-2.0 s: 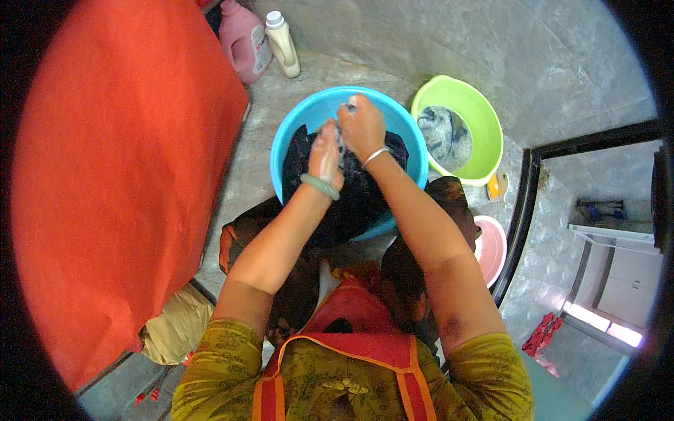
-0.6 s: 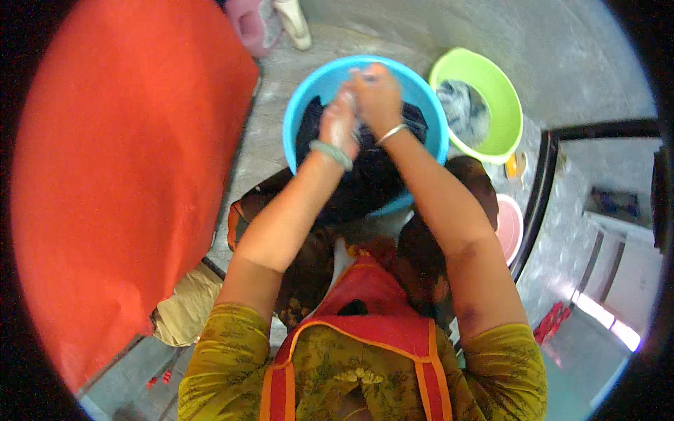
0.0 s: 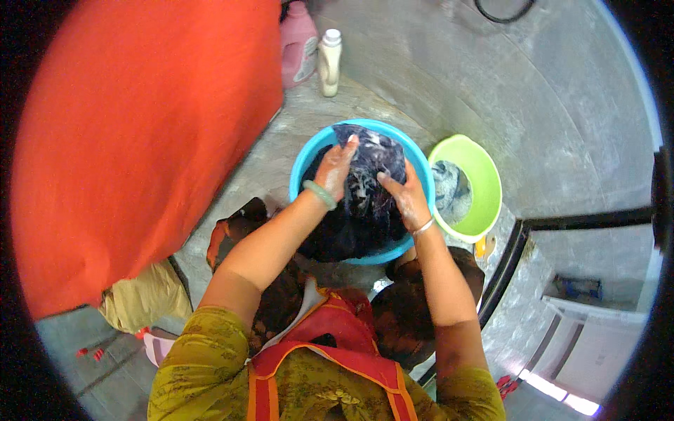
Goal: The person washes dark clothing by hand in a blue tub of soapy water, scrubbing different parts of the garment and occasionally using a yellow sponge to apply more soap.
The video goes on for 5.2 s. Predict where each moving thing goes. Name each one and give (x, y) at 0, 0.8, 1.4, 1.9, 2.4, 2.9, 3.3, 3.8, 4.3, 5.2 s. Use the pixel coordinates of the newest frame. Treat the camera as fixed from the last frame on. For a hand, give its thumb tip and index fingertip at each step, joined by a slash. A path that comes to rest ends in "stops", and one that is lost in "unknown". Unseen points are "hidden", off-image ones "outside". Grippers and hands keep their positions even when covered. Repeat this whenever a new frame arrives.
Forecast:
dark navy garment: (360, 195) (375, 207) (367, 213) (362, 204) (361, 171) (362, 183) (387, 183) (373, 184) (384, 198) (392, 200)
left hand: (357, 138)/(366, 144) (392, 148)/(385, 154) (387, 164)/(391, 157) (371, 152)/(366, 152) (303, 92)/(306, 100) (417, 232)/(429, 203) (379, 234)/(381, 215) (359, 118)/(362, 101) (399, 167)/(392, 141) (351, 185)/(369, 183)
right hand: (385, 173)/(393, 156) (414, 147)/(409, 156) (396, 186)/(394, 146) (411, 161)/(412, 159) (469, 149)/(464, 152) (424, 156)/(422, 147) (480, 151)/(474, 148) (440, 194)/(447, 192) (459, 185)/(463, 167) (389, 250)/(398, 246)

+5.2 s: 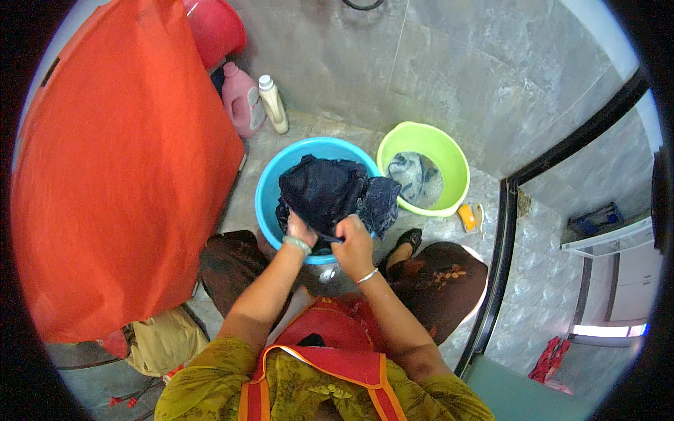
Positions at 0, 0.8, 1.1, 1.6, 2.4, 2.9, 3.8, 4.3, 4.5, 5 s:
dark navy garment: (330, 197) (324, 199) (327, 199) (318, 197) (295, 204) (310, 197) (301, 207) (315, 207) (303, 199) (312, 213)
yellow sponge-like soap bar: (467, 218) (467, 218) (467, 218) (467, 218) (455, 209) (466, 162) (305, 191) (287, 206) (280, 213) (307, 168)
left hand: (297, 199)/(313, 192) (288, 165)/(302, 156) (306, 178)/(307, 170) (286, 174)/(286, 171) (262, 195)/(259, 198) (274, 193)/(288, 192) (289, 233)/(303, 236) (314, 240)/(323, 244) (304, 243)/(311, 244) (314, 259)/(312, 264)
right hand: (337, 239)/(341, 232) (378, 195)/(385, 193) (342, 234)/(344, 232) (469, 187)/(471, 187) (451, 215)/(463, 206) (456, 167)/(457, 166) (306, 196)/(310, 176) (349, 163)/(359, 154) (286, 224)/(281, 201) (322, 176)/(311, 157)

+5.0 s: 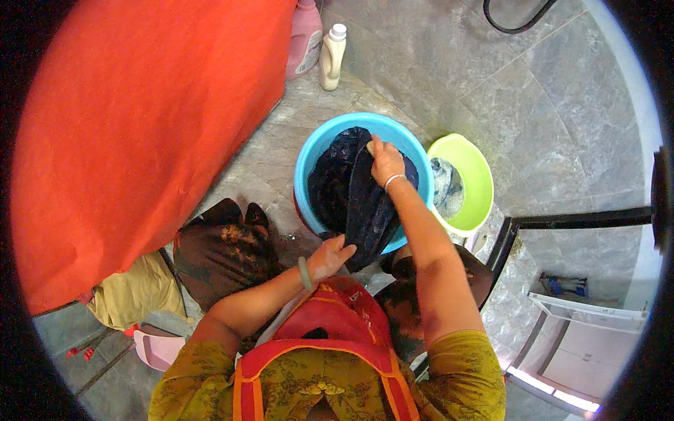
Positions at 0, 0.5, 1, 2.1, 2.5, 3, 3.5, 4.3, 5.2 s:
yellow sponge-like soap bar: (372, 148) (345, 186) (361, 144) (358, 177) (333, 270) (359, 279) (402, 184) (335, 189) (336, 182)
left hand: (354, 248)/(346, 252) (361, 251)/(353, 249) (383, 262)/(370, 262) (341, 195)/(341, 186) (316, 182)/(331, 180) (322, 184)/(336, 185) (317, 160)/(326, 146) (322, 187)/(335, 189) (313, 190)/(328, 181)
right hand: (378, 160)/(375, 137) (358, 191)/(354, 181) (356, 155)/(365, 147) (352, 195)/(359, 165) (342, 258)/(323, 252) (360, 267)/(351, 265) (413, 173)/(391, 156) (329, 198)/(347, 173) (331, 195)/(333, 168)

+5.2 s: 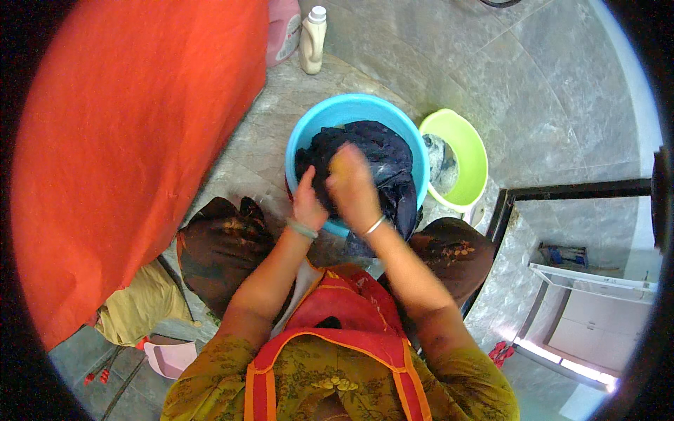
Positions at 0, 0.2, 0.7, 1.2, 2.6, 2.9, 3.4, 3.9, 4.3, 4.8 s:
dark navy garment: (369, 174) (373, 175) (355, 180) (361, 188) (369, 180) (359, 174) (381, 134) (369, 162) (352, 165) (366, 160)
yellow sponge-like soap bar: (338, 165) (336, 175) (402, 150) (354, 161) (351, 165) (390, 173) (447, 130) (353, 159) (369, 153) hidden
left hand: (313, 175)/(328, 165) (328, 176)/(347, 167) (330, 210)/(332, 203) (322, 192)/(320, 197) (320, 169)/(341, 162) (313, 130)/(343, 125) (312, 77)/(341, 71) (310, 162)/(327, 166) (319, 178)/(313, 183) (316, 189)/(315, 183)
right hand: (333, 178)/(334, 150) (331, 177)/(344, 151) (393, 147)/(398, 140) (350, 171)/(349, 151) (344, 173)/(352, 155) (393, 189)/(392, 164) (436, 127)/(454, 103) (342, 173)/(359, 145) (350, 158)/(364, 140) (314, 170)/(310, 152)

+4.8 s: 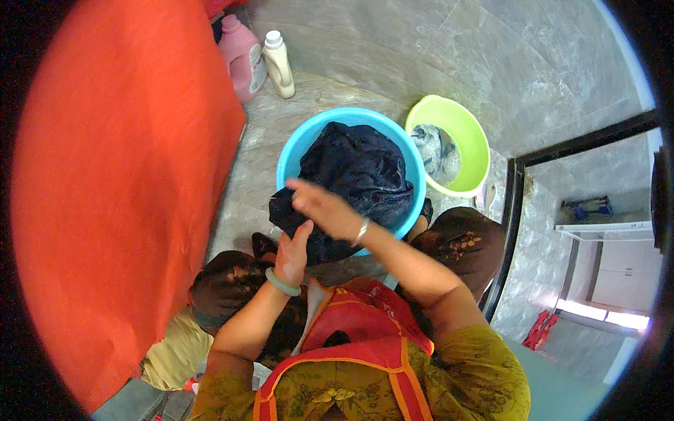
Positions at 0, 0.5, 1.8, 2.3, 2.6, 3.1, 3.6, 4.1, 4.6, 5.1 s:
dark navy garment: (348, 179) (341, 193) (343, 180) (365, 175) (353, 182) (352, 176) (358, 180) (354, 190) (360, 180) (351, 184)
left hand: (304, 222)/(305, 214) (272, 198)/(290, 186) (280, 178)/(261, 180) (300, 132)/(299, 138) (298, 161)/(307, 162) (304, 162)/(319, 161) (329, 158)/(339, 157) (331, 149)/(343, 148) (353, 168)/(354, 152) (353, 174)/(353, 160)
right hand: (298, 204)/(291, 187) (353, 160)/(353, 146) (499, 172)/(494, 171) (324, 196)/(327, 148) (321, 217)/(327, 201) (304, 190)/(315, 189) (339, 142)/(349, 148) (341, 145)/(347, 148) (389, 111)/(388, 114) (346, 139)/(353, 139)

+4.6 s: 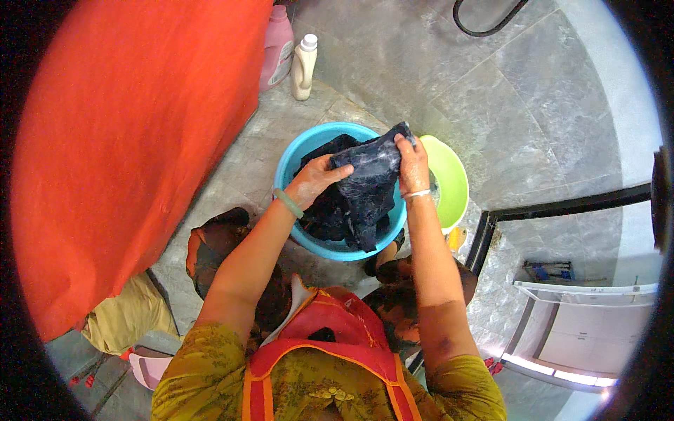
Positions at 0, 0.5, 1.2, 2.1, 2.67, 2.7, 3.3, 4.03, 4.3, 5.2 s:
dark navy garment: (356, 189) (344, 193) (349, 197) (344, 191) (344, 199) (344, 200) (342, 185) (351, 193) (358, 193) (351, 185)
left hand: (355, 176)/(357, 164) (350, 183)/(352, 171) (343, 178)/(346, 171) (293, 159)/(309, 163) (336, 179)/(336, 163) (333, 176)/(332, 161) (287, 146)/(300, 154) (324, 167)/(330, 171) (317, 164)/(327, 171) (315, 148)/(334, 157)
right hand: (398, 136)/(395, 139) (350, 151)/(355, 153) (348, 144)/(352, 146) (287, 181)/(299, 182) (329, 126)/(323, 134) (327, 127)/(319, 134) (301, 218)/(301, 202) (335, 169)/(344, 171) (336, 161)/(344, 166) (312, 202)/(321, 191)

